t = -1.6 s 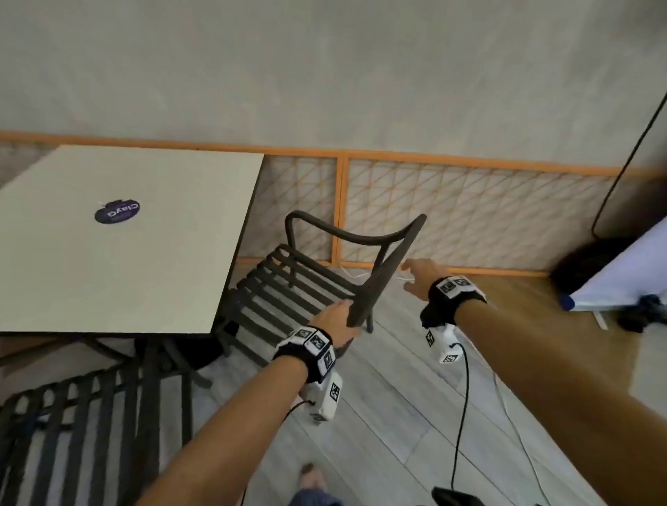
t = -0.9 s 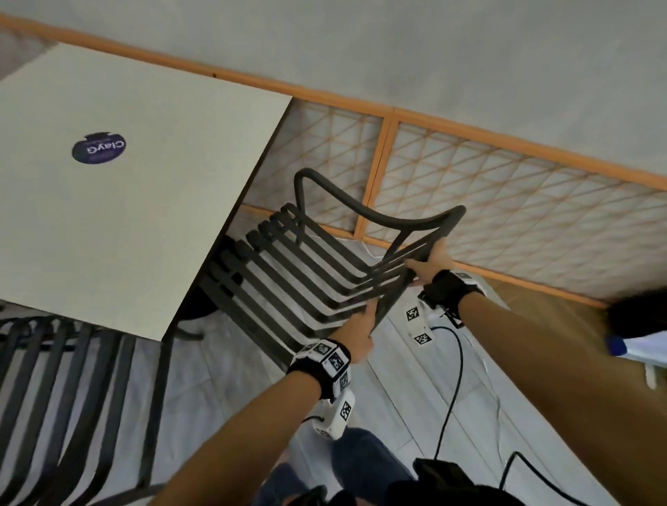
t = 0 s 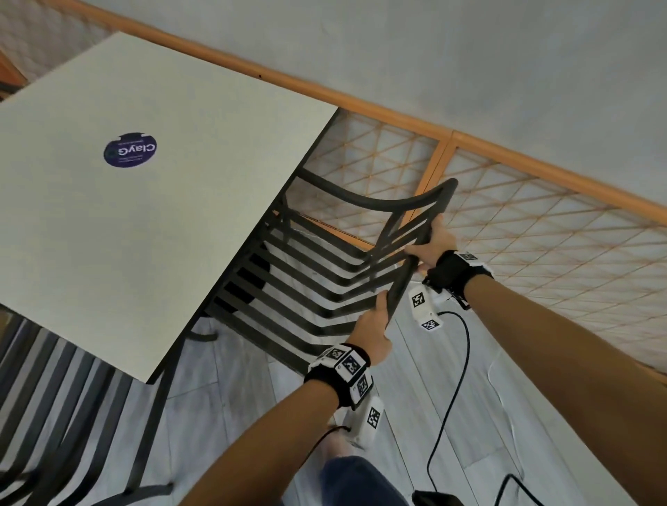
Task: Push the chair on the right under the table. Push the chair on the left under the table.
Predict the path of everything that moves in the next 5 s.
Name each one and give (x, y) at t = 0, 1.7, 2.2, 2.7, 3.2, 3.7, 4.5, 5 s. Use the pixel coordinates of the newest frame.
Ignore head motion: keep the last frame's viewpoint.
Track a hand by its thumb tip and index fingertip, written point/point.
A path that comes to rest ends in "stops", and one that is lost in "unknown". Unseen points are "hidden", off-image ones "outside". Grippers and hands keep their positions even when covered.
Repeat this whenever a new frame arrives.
dark slatted armchair: (336, 280) (256, 311) stops
dark slatted armchair: (63, 423) (63, 423) outside outside outside outside (19, 402) (9, 392)
right hand: (402, 248)/(435, 212) outside outside outside outside outside outside outside

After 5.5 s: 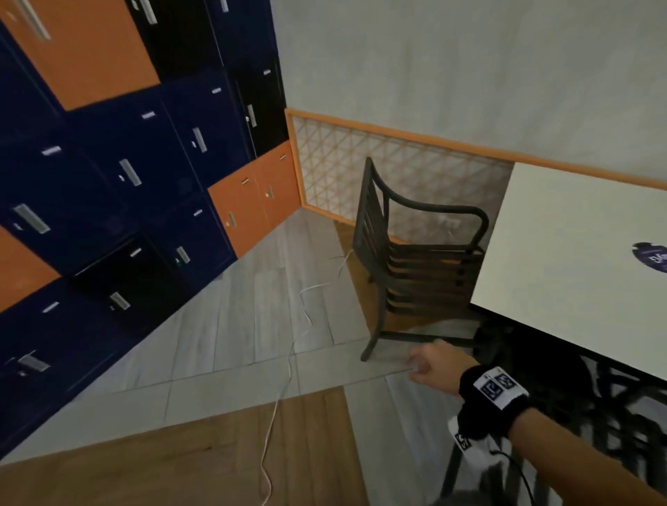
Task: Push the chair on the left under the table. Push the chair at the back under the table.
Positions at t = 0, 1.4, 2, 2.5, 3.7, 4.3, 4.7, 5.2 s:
dark slatted armchair: (406, 261) hidden (399, 216) (405, 213) (448, 217) (438, 234) (435, 238) (436, 239)

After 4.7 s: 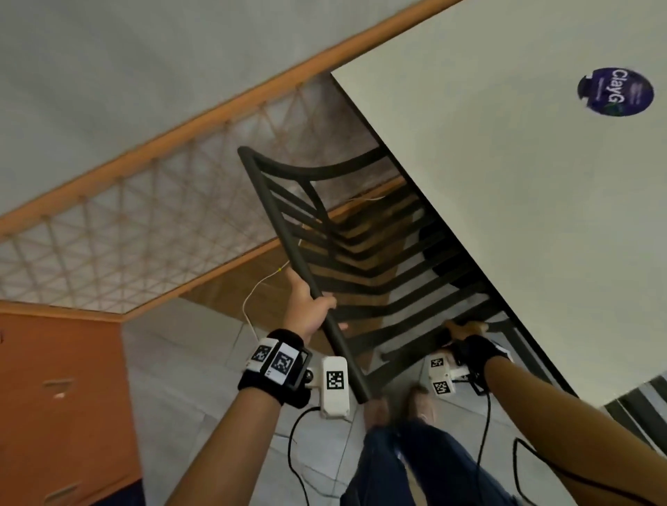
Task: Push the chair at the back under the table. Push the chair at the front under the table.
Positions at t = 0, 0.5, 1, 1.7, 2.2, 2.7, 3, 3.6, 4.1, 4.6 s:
dark slatted armchair: (641, 415) (641, 415) (641, 415) (641, 415) (641, 415) (641, 415) outside outside outside outside
dark slatted armchair: (360, 271) (361, 271) (357, 269) (357, 276) (426, 297) stops
left hand: (332, 304)/(304, 257) (333, 300)/(305, 252) (327, 298)/(297, 248) (349, 334)/(317, 290) (665, 453)/(603, 385) outside outside outside/(650, 446) outside/(656, 434) outside/(646, 450)
right hand: (437, 320)/(454, 327) (445, 314)/(484, 325) (442, 312)/(476, 322) (524, 419)/(539, 408) outside outside outside outside outside outside

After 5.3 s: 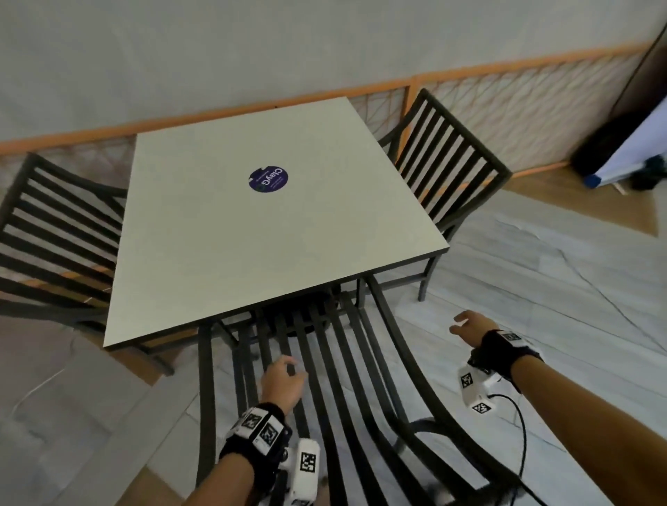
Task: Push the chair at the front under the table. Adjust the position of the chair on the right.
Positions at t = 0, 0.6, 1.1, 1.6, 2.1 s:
dark slatted armchair: (436, 183) (436, 183) (432, 181) (416, 192) (411, 188)
left hand: (303, 373)/(300, 362) (485, 267)/(477, 258) (475, 229)/(466, 219) (455, 230)/(444, 219) (455, 224)/(446, 219)
right hand: (448, 329)/(456, 323) (554, 210)/(550, 202) (523, 158)/(519, 150) (483, 163)/(482, 134) (482, 147)/(480, 123)

